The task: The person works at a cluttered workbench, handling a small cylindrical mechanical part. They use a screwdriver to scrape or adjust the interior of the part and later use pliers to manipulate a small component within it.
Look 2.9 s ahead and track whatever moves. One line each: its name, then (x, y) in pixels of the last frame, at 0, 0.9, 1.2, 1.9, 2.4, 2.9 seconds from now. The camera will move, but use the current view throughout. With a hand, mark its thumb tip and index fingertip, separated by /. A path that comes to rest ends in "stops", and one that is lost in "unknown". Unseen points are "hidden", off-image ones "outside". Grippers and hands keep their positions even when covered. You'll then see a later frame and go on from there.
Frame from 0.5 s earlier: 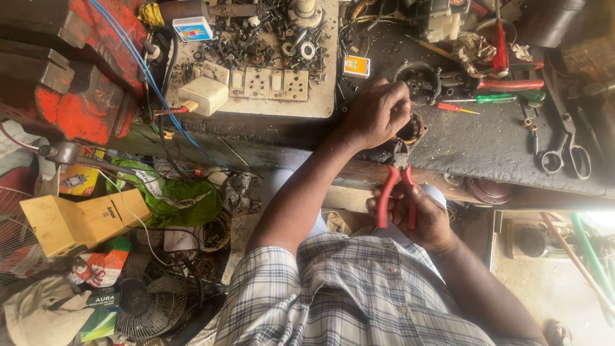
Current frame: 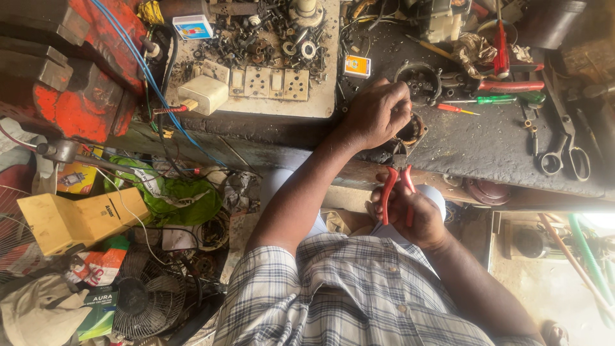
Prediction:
red-handled cutting pliers: (398, 180) (399, 174) (403, 175) (402, 179) (483, 208) (511, 157)
left hand: (408, 105)/(401, 104) (408, 105)/(401, 104) (407, 105)/(400, 104) (407, 102)/(399, 100) (418, 118)/(412, 116) (415, 104)/(411, 107)
right hand: (409, 190)/(381, 177) (384, 188)/(388, 176) (390, 192)/(395, 179) (396, 194)/(387, 189) (477, 209)/(451, 201) (486, 175)/(501, 156)

